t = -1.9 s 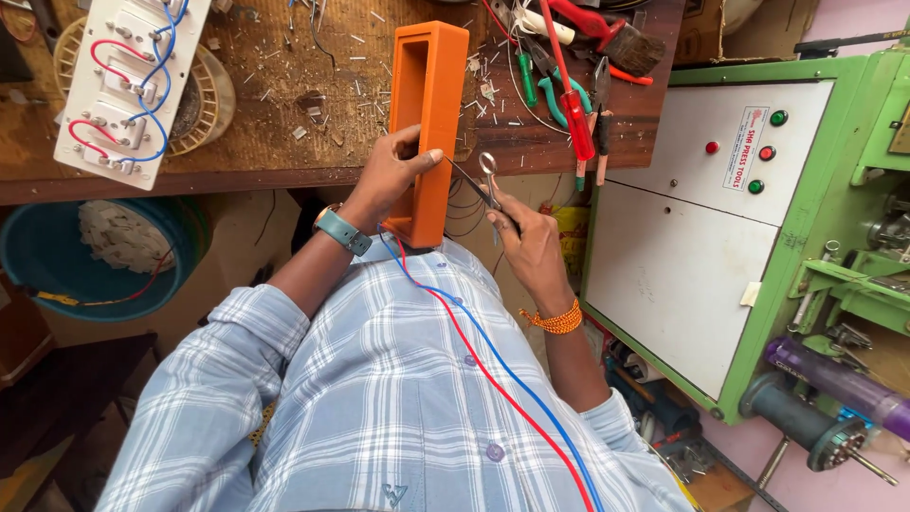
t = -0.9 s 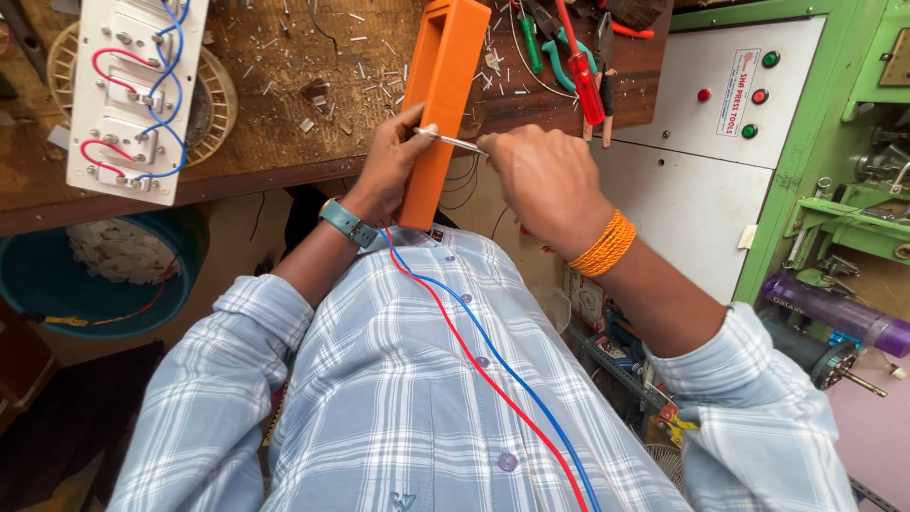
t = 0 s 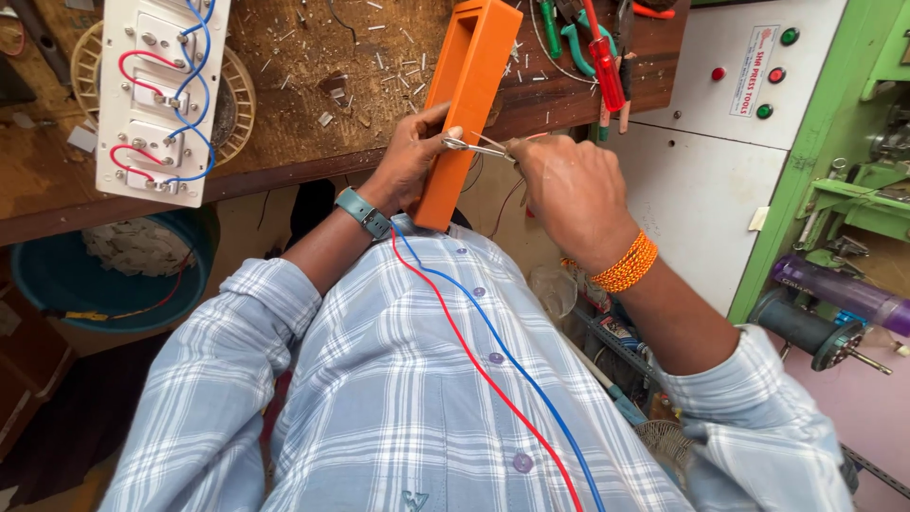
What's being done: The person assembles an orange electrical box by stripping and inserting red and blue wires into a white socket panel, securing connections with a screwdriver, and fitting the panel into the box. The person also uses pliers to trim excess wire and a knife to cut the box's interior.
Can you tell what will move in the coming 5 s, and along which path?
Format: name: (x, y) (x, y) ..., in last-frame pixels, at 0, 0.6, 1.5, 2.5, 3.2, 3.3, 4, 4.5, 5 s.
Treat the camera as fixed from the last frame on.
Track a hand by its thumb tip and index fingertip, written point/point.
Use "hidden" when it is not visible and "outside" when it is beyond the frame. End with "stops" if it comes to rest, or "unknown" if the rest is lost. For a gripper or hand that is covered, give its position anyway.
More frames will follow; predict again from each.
orange plastic electrical box: (466, 111) (462, 104) (451, 91) (441, 88) outside outside outside (658, 14) outside
metal scissors: (491, 151) (471, 133) (487, 121) (433, 113) (536, 158) (560, 165) (581, 206) (631, 190) (619, 262)
short pinkish wire scrap: (498, 141) (493, 148) (488, 158) (498, 95) (493, 146) (501, 159) (533, 180) (649, 162) (521, 327)
left hand: (460, 133)/(466, 105) (458, 125)/(461, 94) (452, 121)/(444, 86) (446, 118)/(438, 83) (492, 92)/(485, 30) (508, 96)/(507, 32) (526, 104)/(542, 41) (561, 135)/(600, 92) (563, 107)/(573, 96)
right hand: (533, 175)/(518, 155) (523, 159)/(504, 136) (507, 133)/(514, 143) (504, 138)/(484, 109) (560, 148)/(525, 155) (574, 159)/(539, 162) (590, 183)/(561, 184) (605, 218)/(622, 195) (614, 241)/(614, 272)

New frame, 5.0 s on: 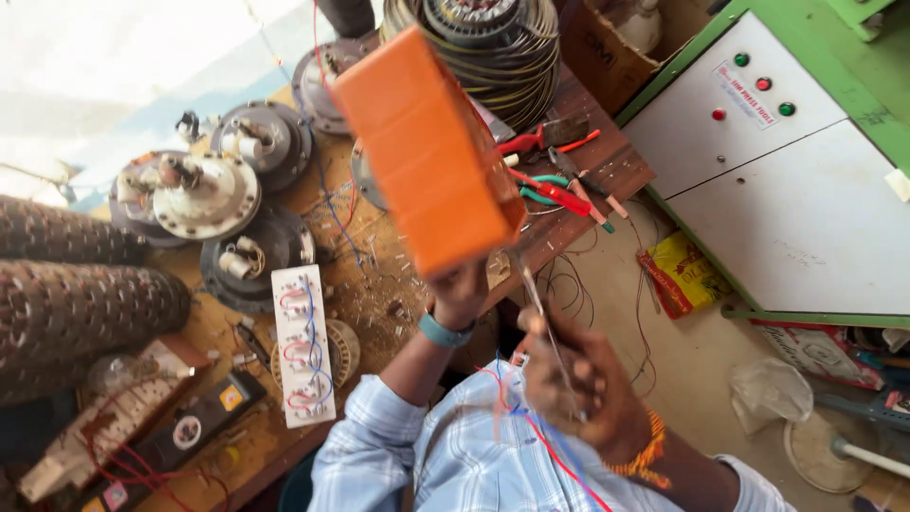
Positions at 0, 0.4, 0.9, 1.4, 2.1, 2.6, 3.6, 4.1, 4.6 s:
orange plastic electrical box: (427, 154) (496, 160) (402, 170) (426, 161) (412, 197) (411, 221) (442, 190) (420, 198) (392, 220)
metal scissors: (542, 316) (568, 298) (541, 294) (547, 316) (559, 279) (522, 255) (517, 203) stops
red and blue wire pair: (547, 444) (547, 444) (547, 444) (547, 444) (547, 444) (547, 444) (612, 311) (538, 262) (479, 223)
short pinkish wire scrap: (500, 402) (492, 331) (497, 321) (477, 342) hidden hidden hidden hidden hidden
left hand: (484, 240)/(479, 232) (496, 235)/(485, 215) (474, 235)/(454, 220) (493, 243)/(479, 229) (383, 229)/(395, 207) (377, 249)/(410, 233) (400, 217)/(419, 194) (428, 220)/(414, 204) (447, 230)/(417, 229)
right hand: (549, 302)/(544, 325) (576, 298)/(556, 309) (557, 284)/(534, 307) (560, 304)/(537, 324) (569, 273)/(552, 275) (524, 243)/(521, 250) (796, 237)/(786, 248) unknown

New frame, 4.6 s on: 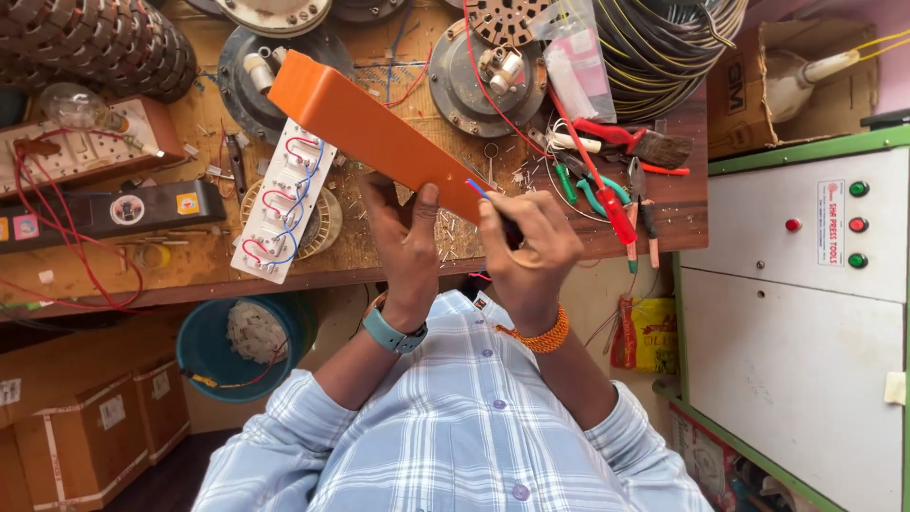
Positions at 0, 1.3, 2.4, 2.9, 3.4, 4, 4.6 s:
orange plastic electrical box: (384, 139) (372, 153) (378, 163) (389, 174) (423, 169) (417, 173) (410, 186)
red and blue wire pair: (479, 192) (442, 211) (463, 213) (470, 235) (479, 227) (480, 234) (477, 246)
left hand: (433, 186)/(406, 164) (422, 207)/(381, 176) (445, 211)/(379, 167) (450, 208)/(420, 180) (452, 220)/(421, 185) (456, 229)/(436, 203) (470, 242)/(454, 210)
right hand: (490, 203)/(494, 193) (449, 224)/(453, 216) (470, 222)/(476, 217) (462, 231)/(472, 223) (488, 229)/(488, 232) (491, 242)/(489, 248) (486, 249)/(494, 251)

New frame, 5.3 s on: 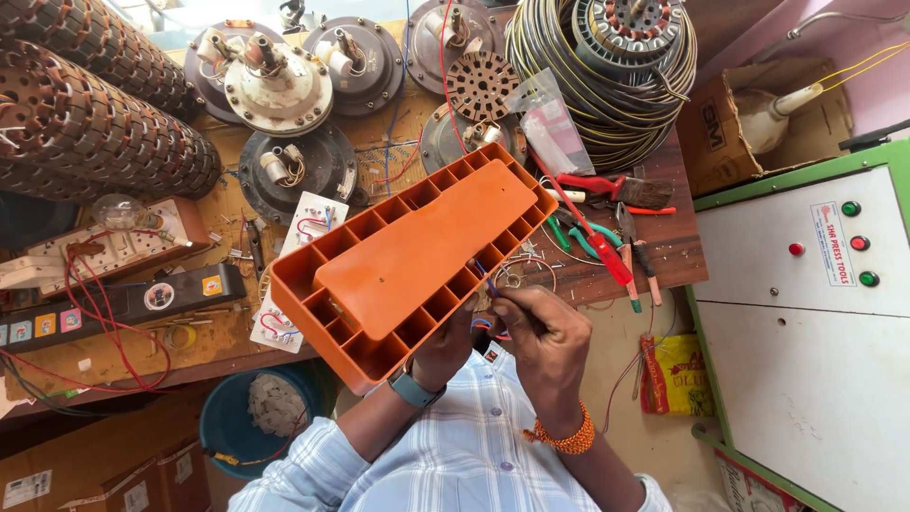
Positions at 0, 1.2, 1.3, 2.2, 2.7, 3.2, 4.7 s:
orange plastic electrical box: (412, 262) (466, 292) (465, 283) (449, 282) (458, 266) (455, 289) (471, 264)
red and blue wire pair: (491, 289) (543, 329) (545, 331) (484, 285) (499, 295) (514, 305) (475, 314)
left hand: (469, 298)/(461, 271) (497, 339)/(517, 320) (495, 337)/(518, 318) (467, 294)/(459, 262) (482, 280)/(484, 257) (470, 313)/(473, 304) (462, 272)/(479, 289)
right hand: (498, 301)/(498, 293) (552, 311)/(558, 326) (558, 304)/(558, 317) (483, 281)/(495, 274) (491, 214)/(485, 169) (496, 220)/(485, 176) (510, 315)/(500, 308)

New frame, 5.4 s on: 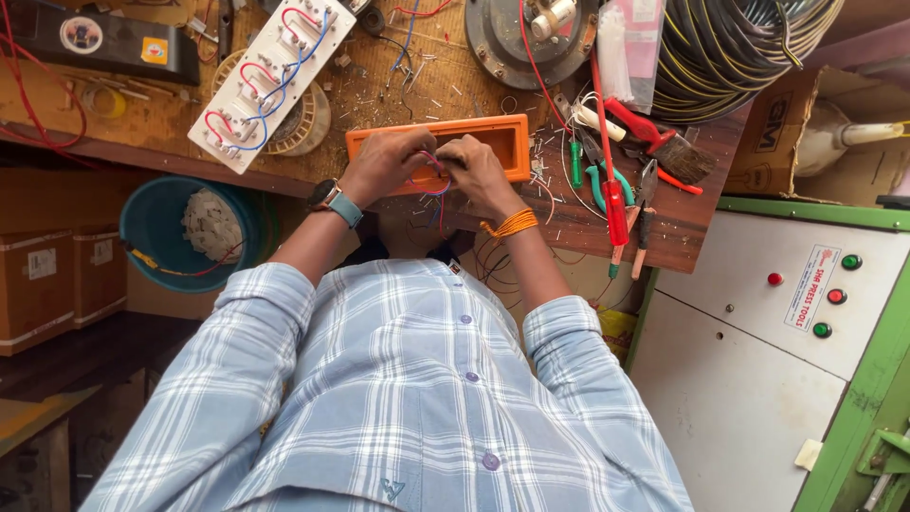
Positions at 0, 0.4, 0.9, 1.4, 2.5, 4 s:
red and blue wire pair: (438, 174) (437, 175) (441, 176) (441, 151) (440, 154) (463, 149)
left hand: (431, 158)/(434, 147) (427, 169)/(429, 153) (438, 179)/(439, 166) (439, 135)/(434, 134) (444, 105)/(444, 100) (449, 172)/(436, 155)
right hand: (434, 160)/(433, 153) (437, 174)/(436, 166) (441, 174)/(436, 168) (445, 155)/(440, 144) (444, 157)/(444, 136) (469, 126)/(464, 128)

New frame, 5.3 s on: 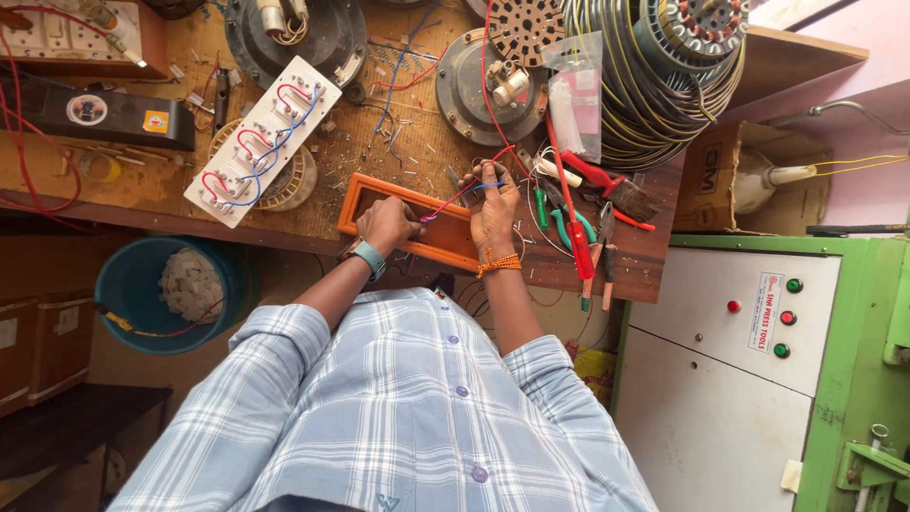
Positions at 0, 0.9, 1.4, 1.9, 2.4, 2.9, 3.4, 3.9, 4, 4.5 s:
orange plastic electrical box: (415, 223) (498, 226) (433, 218) (444, 249) (432, 257) (420, 300) (417, 300) (400, 276) (392, 278) (419, 288)
red and blue wire pair: (448, 203) (478, 252) (473, 286) (467, 326) (448, 286) (434, 342) (484, 401) (460, 388) (461, 394) (496, 424)
left hand: (427, 233)/(417, 226) (412, 264)/(414, 233) (370, 269)/(370, 250) (375, 349)/(355, 275) (369, 343)/(347, 268) (332, 361)/(317, 299) (327, 384)/(323, 321) (315, 370)/(277, 301) (309, 367)/(276, 301) (303, 377)/(289, 298)
right hand: (486, 154)/(483, 150) (551, 294)/(538, 283) unknown

